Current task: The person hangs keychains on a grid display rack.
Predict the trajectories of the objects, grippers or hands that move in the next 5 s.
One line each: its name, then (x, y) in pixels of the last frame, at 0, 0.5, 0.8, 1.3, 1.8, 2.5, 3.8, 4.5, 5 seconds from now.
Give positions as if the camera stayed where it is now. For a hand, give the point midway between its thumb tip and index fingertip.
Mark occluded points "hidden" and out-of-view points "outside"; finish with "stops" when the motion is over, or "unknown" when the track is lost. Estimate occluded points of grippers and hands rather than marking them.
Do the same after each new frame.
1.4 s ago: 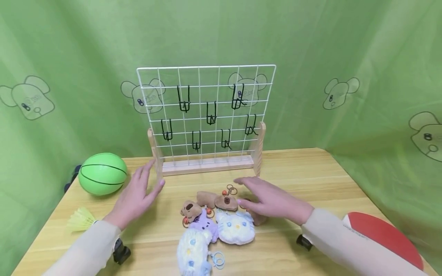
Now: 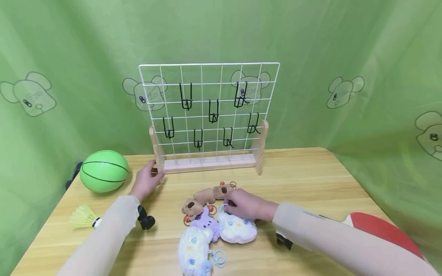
white plush cat keychain: (238, 228) (237, 229) (236, 232) (220, 202) (191, 143) (187, 129) stops
right hand: (236, 208) (236, 203) (237, 200) (221, 169) (201, 106) (201, 100) (210, 107) (228, 243) (230, 256)

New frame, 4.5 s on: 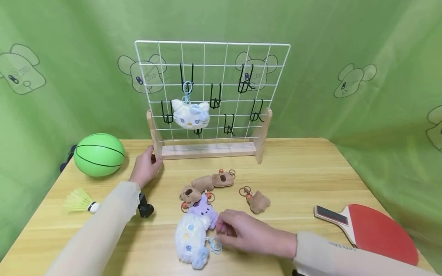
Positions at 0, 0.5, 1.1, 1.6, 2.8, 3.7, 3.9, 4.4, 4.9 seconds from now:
white plush cat keychain: (192, 239) (192, 239) (192, 239) (201, 240) (252, 156) (242, 114) stops
right hand: (227, 233) (229, 246) (233, 245) (234, 225) (270, 120) (263, 81) (262, 81) (259, 84) (264, 85)

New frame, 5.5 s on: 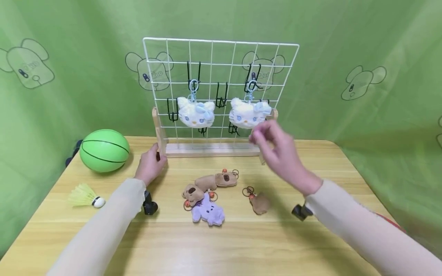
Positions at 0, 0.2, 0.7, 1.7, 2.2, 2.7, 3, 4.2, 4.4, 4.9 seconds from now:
brown plush capybara keychain: (206, 182) (206, 182) (206, 182) (204, 182) (204, 183) (217, 189) (211, 177) (221, 125) stops
right hand: (264, 133) (242, 166) (225, 191) (225, 193) (228, 188) (229, 173) (229, 157) (237, 98) stops

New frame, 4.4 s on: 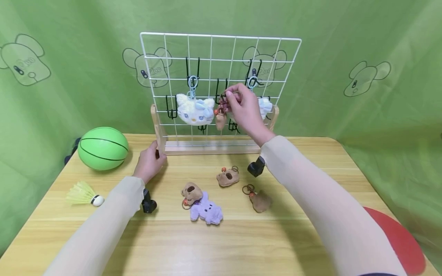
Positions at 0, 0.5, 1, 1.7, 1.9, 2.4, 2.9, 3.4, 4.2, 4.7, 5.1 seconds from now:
brown plush capybara keychain: (228, 178) (228, 178) (228, 178) (228, 178) (228, 178) (228, 178) (227, 178) (228, 179) (227, 182) (217, 180) (200, 170)
right hand: (237, 95) (235, 97) (238, 100) (243, 148) (247, 164) (249, 171) (247, 173) (249, 174) (246, 165) (233, 160) (215, 151)

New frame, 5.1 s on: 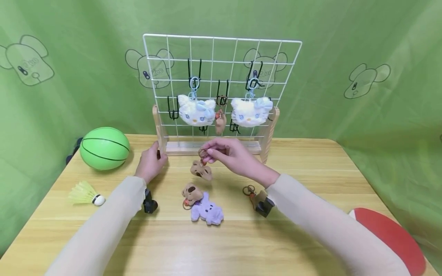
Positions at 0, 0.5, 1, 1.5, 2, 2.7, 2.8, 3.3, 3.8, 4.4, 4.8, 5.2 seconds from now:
brown plush capybara keychain: (201, 170) (185, 154) (175, 140) (172, 136) (173, 135) (175, 132) stops
purple plush bunny keychain: (209, 212) (209, 212) (209, 212) (209, 212) (209, 212) (209, 212) (209, 212) (209, 212) (210, 219) (212, 220) (216, 221) (218, 222)
right hand: (216, 151) (198, 131) (189, 118) (186, 114) (186, 115) (192, 136) (194, 147) (204, 191) (210, 203) (215, 205) (220, 204) (224, 202)

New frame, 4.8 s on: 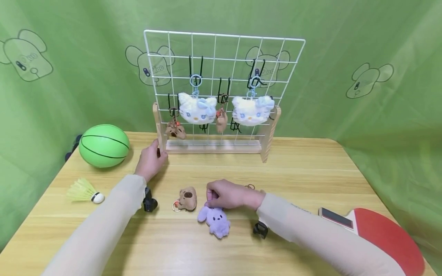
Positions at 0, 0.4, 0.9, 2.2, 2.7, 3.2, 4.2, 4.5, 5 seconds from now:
purple plush bunny keychain: (216, 220) (218, 221) (216, 214) (201, 152) (201, 148) (203, 145) stops
right hand: (220, 203) (224, 201) (225, 184) (218, 131) (217, 130) (218, 128) (234, 154) (247, 171) (256, 190)

